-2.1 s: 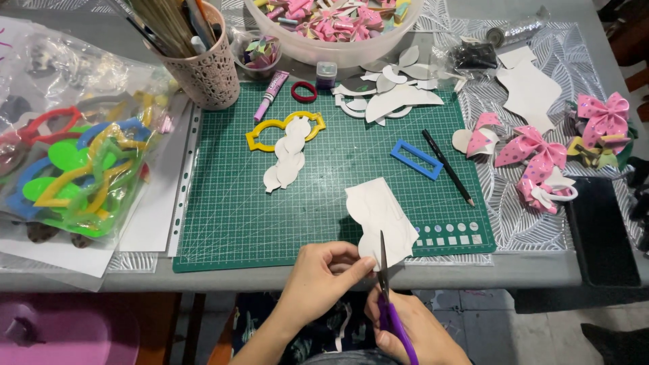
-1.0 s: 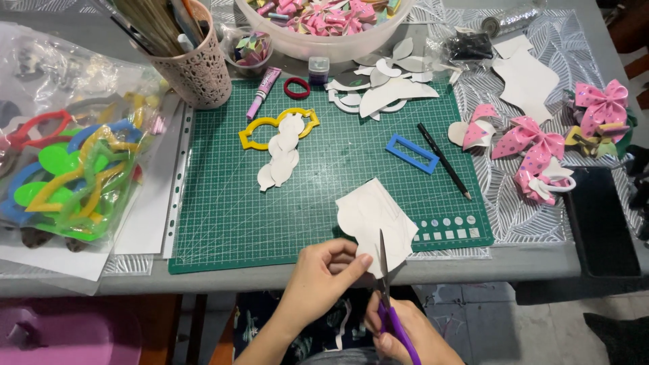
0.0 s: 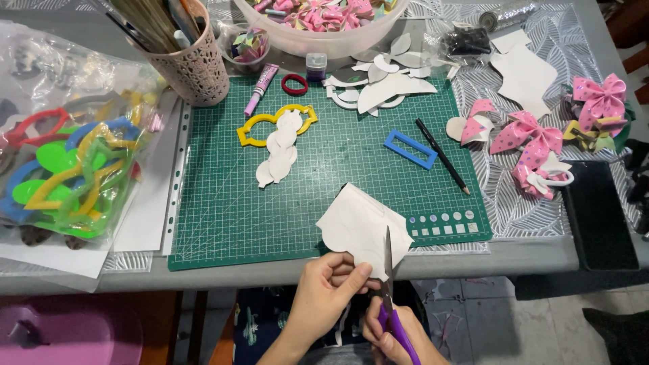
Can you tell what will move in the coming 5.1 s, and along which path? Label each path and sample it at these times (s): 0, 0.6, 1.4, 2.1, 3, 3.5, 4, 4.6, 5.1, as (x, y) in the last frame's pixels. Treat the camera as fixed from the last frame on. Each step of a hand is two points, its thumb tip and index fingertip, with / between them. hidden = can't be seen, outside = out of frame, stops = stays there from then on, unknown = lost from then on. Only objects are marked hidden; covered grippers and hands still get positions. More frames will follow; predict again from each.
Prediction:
purple-handled scissors: (388, 298) (387, 300) (386, 299) (388, 305) (391, 305) (385, 307) (387, 308) (385, 311) (372, 302)
white sheet with traced outlines: (365, 228) (366, 231) (373, 237) (378, 245) (378, 251) (379, 255) (378, 255) (374, 248) (371, 250)
left hand: (370, 267)/(365, 276) (374, 270)/(348, 289) (374, 272)/(340, 291) (371, 275)/(359, 295) (368, 280)/(360, 296) (363, 276)/(361, 291) (363, 278)/(360, 291) (353, 269)/(342, 289) (352, 273)/(344, 293)
right hand: (380, 336)/(378, 336) (382, 338)/(378, 335) (386, 340)/(381, 337) (389, 346)/(390, 340) (397, 343)/(405, 342) (397, 349)/(393, 345) (396, 348)/(398, 344) (392, 355)/(396, 354) (379, 343)/(382, 333)

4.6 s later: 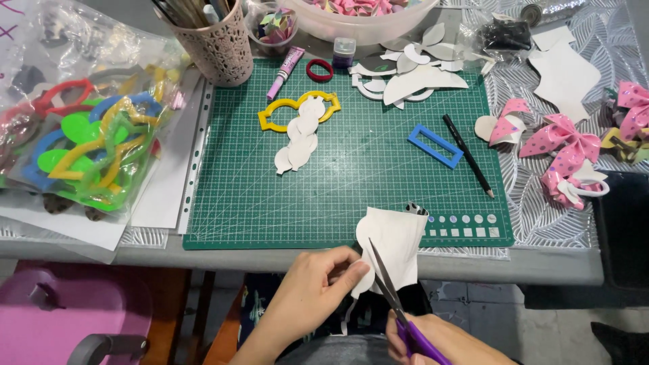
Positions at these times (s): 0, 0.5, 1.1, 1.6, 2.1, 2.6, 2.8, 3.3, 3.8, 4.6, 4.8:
purple-handled scissors: (398, 310) (386, 301) (392, 302) (395, 299) (397, 300) (382, 304) (380, 308) (379, 308) (379, 308) (388, 303) (389, 304)
left hand: (369, 265)/(355, 284) (367, 269)/(357, 289) (360, 269)/(360, 279) (359, 268)/(360, 280) (361, 270)/(361, 280) (366, 271)/(365, 277) (367, 272)/(366, 276) (367, 271)/(367, 276) (367, 271)/(368, 272) (373, 261)/(358, 267) (373, 262)/(363, 268)
right hand: (404, 357)/(405, 355) (394, 344)/(393, 332) (397, 345)/(407, 332) (397, 342)/(410, 324) (395, 341)/(412, 325) (381, 344)/(383, 333) (371, 342)/(373, 331) (366, 337)/(374, 332) (365, 335)/(374, 333) (384, 338)/(380, 330) (387, 342)/(380, 332)

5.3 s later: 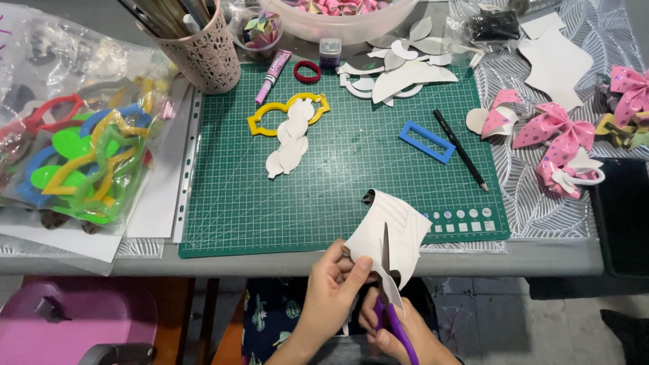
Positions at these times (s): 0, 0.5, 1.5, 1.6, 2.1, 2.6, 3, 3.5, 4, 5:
white sheet with traced outlines: (391, 234) (391, 230) (393, 234) (393, 234) (385, 232) (395, 244) stops
left hand: (368, 260)/(366, 263) (369, 258)/(372, 255) (370, 258)/(370, 263) (369, 259)/(370, 262) (357, 249)/(342, 270) (368, 258)/(338, 278) (368, 257)/(344, 278) (368, 257)/(349, 277) (373, 261)/(366, 279) (372, 258)/(370, 269)
right hand: (378, 334)/(374, 327) (380, 330)/(373, 326) (378, 327)/(377, 324) (379, 329)/(378, 326) (402, 350)/(377, 350) (381, 336)/(373, 331) (386, 325)/(364, 324) (386, 336)/(383, 332) (395, 342)/(379, 333) (390, 339)/(389, 324)

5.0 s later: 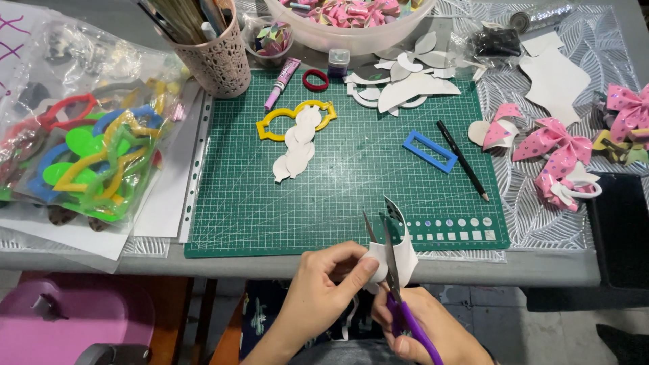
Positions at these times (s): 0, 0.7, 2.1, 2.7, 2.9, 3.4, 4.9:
purple-handled scissors: (394, 294) (398, 297) (408, 292) (388, 288) (385, 287) (379, 276) (422, 233)
white sheet with traced outlines: (402, 252) (399, 257) (401, 259) (405, 254) (406, 252) (405, 245) (371, 231)
white bow-shaped cutout: (376, 269) (373, 275) (375, 281) (376, 277) (374, 274) (366, 260) (307, 207)
left hand: (377, 263)/(375, 274) (375, 264)/(371, 282) (376, 262)/(377, 276) (377, 257)/(376, 272) (376, 255)/(373, 270) (368, 244)/(367, 250) (322, 176)/(323, 184)
right hand: (395, 341)/(392, 328) (404, 345)/(409, 332) (405, 339)/(422, 320) (373, 330)/(382, 323) (373, 325)/(378, 319) (371, 313)/(376, 309) (402, 271)/(422, 260)

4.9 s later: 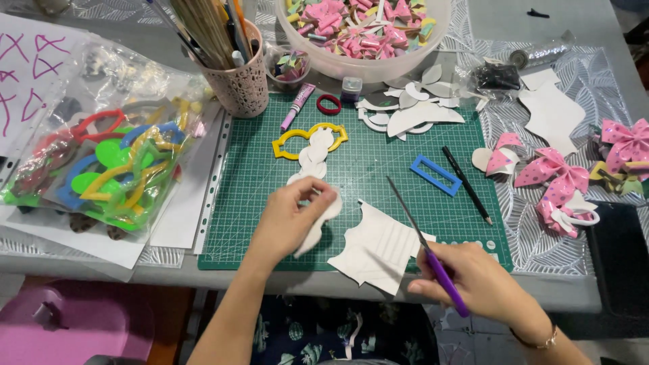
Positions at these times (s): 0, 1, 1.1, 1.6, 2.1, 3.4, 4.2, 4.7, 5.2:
purple-handled scissors: (428, 251) (472, 272) (466, 271) (455, 274) (453, 255) (397, 315) (401, 313) (404, 314) (408, 315)
white sheet with traced outlines: (378, 247) (390, 244) (388, 236) (387, 240) (389, 240) (385, 239) (386, 240) (388, 241) (386, 248)
white bow-shaped cutout: (318, 222) (308, 164) stops
left hand: (335, 193)/(335, 201) (391, 214)/(362, 222) (386, 204)/(352, 210) (373, 204)/(364, 228) (334, 220)/(373, 221) (389, 263)/(389, 263) (395, 266)/(394, 272) (393, 265)/(392, 266) (390, 278)/(389, 275)
right hand: (408, 287)/(427, 278) (441, 294)/(460, 304) (435, 293)/(456, 302) (422, 297)/(416, 290) (421, 270)/(405, 249) (392, 353)/(390, 349) (391, 348)/(396, 346) (394, 351)/(399, 347) (405, 352)/(390, 345)

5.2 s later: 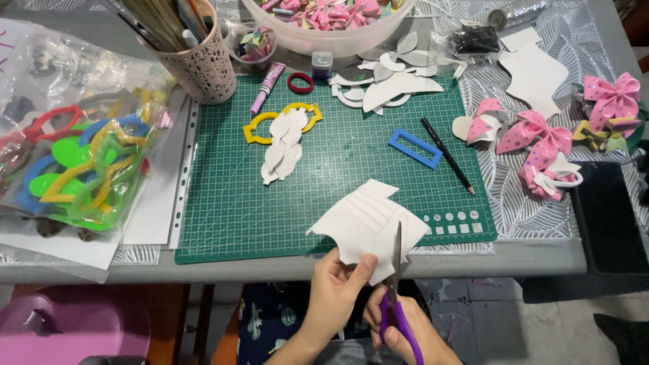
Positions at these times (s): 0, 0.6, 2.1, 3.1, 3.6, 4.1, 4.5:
white sheet with traced outlines: (369, 227) (369, 232) (373, 240) (374, 246) (382, 251) (381, 255) (382, 258)
left hand: (373, 258)/(374, 254) (375, 261)/(375, 258) (379, 266)/(376, 273) (375, 269)/(377, 273) (370, 268)/(372, 276) (370, 270)/(369, 283) (368, 273)/(364, 289)
right hand: (389, 330)/(378, 324) (391, 333)/(385, 327) (396, 338)/(391, 330) (398, 339)/(395, 332) (399, 343)/(404, 337) (401, 341)/(399, 334) (406, 345)/(417, 333)

